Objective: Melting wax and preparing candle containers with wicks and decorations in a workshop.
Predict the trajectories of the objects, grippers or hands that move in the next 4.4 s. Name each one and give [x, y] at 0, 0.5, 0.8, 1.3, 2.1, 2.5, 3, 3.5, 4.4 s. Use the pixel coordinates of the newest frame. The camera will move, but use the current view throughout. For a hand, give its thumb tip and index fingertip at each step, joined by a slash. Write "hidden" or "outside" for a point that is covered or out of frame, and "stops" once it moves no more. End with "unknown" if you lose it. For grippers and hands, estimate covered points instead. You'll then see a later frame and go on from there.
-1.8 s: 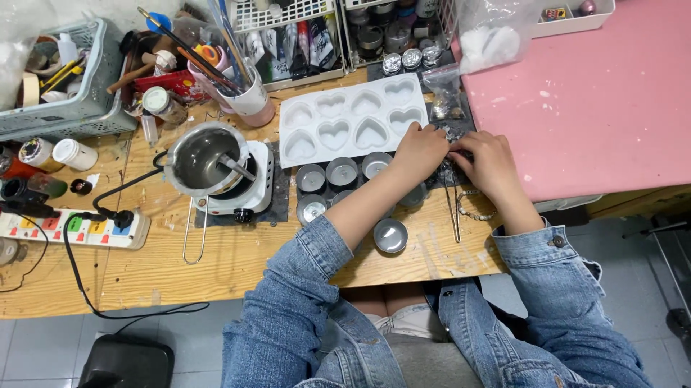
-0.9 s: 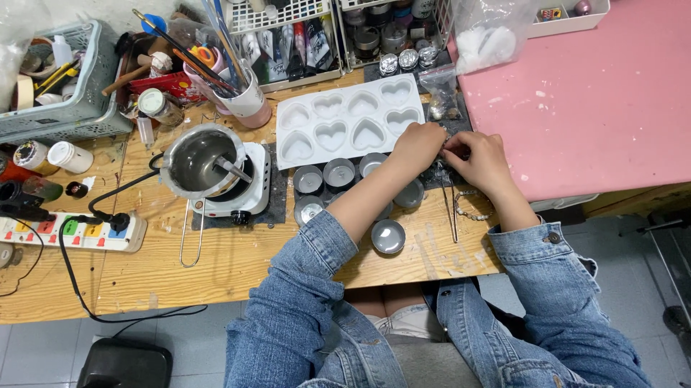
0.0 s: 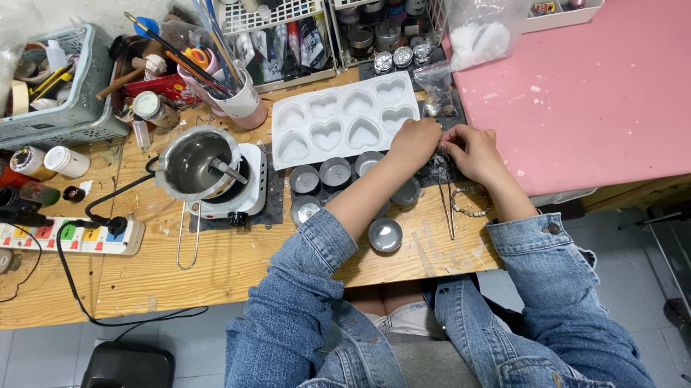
small metal wick tab: hidden hidden hidden hidden [453, 151] [432, 170] [410, 175] [411, 181] hidden
left hand: [431, 138]/[429, 138] [429, 138]/[428, 139] [429, 137]/[428, 140] [429, 140]/[427, 141] [458, 165]/[453, 156] [423, 178]/[433, 164] [400, 183]/[406, 167] [379, 193]/[373, 158] [367, 197]/[369, 179]
right hand: [443, 145]/[445, 142] [445, 141]/[449, 139] [440, 174]/[448, 161] [439, 170]/[443, 158] [462, 148]/[464, 146] [439, 171]/[440, 169] [418, 175]/[420, 166] [420, 185]/[419, 174] [412, 194]/[411, 186]

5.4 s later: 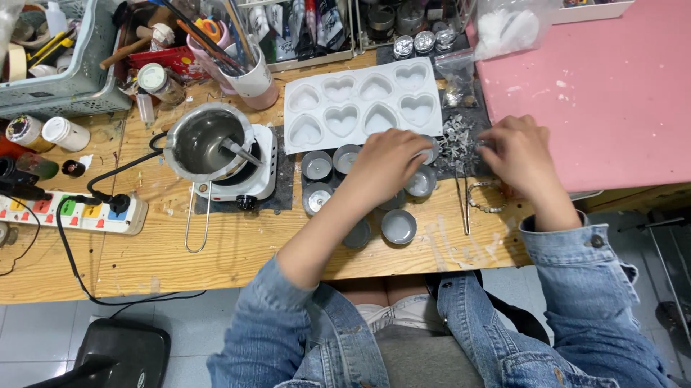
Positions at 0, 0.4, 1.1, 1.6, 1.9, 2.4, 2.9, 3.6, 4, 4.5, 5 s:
small metal wick tab: hidden hidden [476, 151] [460, 162] [450, 172] [440, 185] [443, 194] [377, 228] [371, 226] hidden hidden
left hand: [423, 158]/[428, 145] [450, 146]/[455, 143] [466, 140]/[482, 125] [453, 169]/[457, 157] [440, 177]/[446, 164] [428, 174]/[429, 162] [377, 185]/[380, 192] [371, 237]/[369, 218] [366, 237]/[365, 218] [328, 234]/[325, 220] [324, 236]/[323, 230]
right hand: [479, 148]/[482, 139] [463, 154]/[468, 147] [483, 154]/[480, 147] [470, 167]/[471, 159] [457, 178]/[464, 169] [447, 188]/[451, 184] [455, 198]/[452, 194] [394, 228]/[391, 221] [385, 225]/[381, 217] [374, 235]/[370, 232] [365, 235]/[366, 233]

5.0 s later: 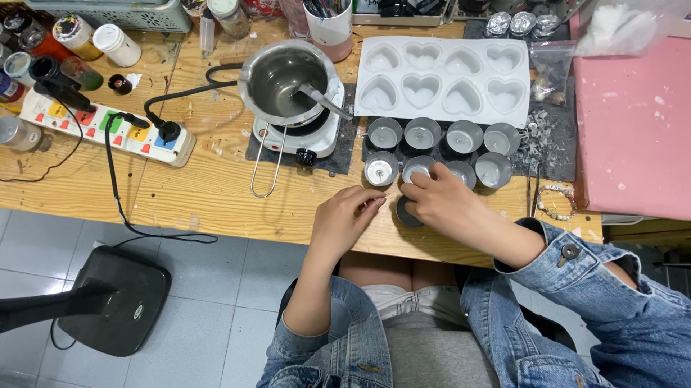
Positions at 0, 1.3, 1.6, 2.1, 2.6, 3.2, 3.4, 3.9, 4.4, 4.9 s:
small metal wick tab: hidden hidden hidden hidden [569, 132] [552, 152] [543, 151] [527, 165] [522, 166] [514, 178]
left hand: [383, 204]/[381, 197] [511, 118]/[511, 119] [515, 117]/[512, 120] [514, 120]/[515, 120] [559, 140]/[557, 134] [546, 160]/[542, 151] [536, 156]/[534, 151] [525, 172]/[539, 156] [512, 178]/[511, 165] [508, 188]/[512, 175]
right hand: [423, 212]/[424, 210] [538, 139]/[543, 117] [541, 137]/[547, 120] [551, 139]/[556, 123] [568, 148]/[581, 130] [549, 160]/[551, 146] [541, 161]/[544, 147] [527, 170]/[522, 158] [533, 173]/[535, 157] [531, 180]/[532, 173]

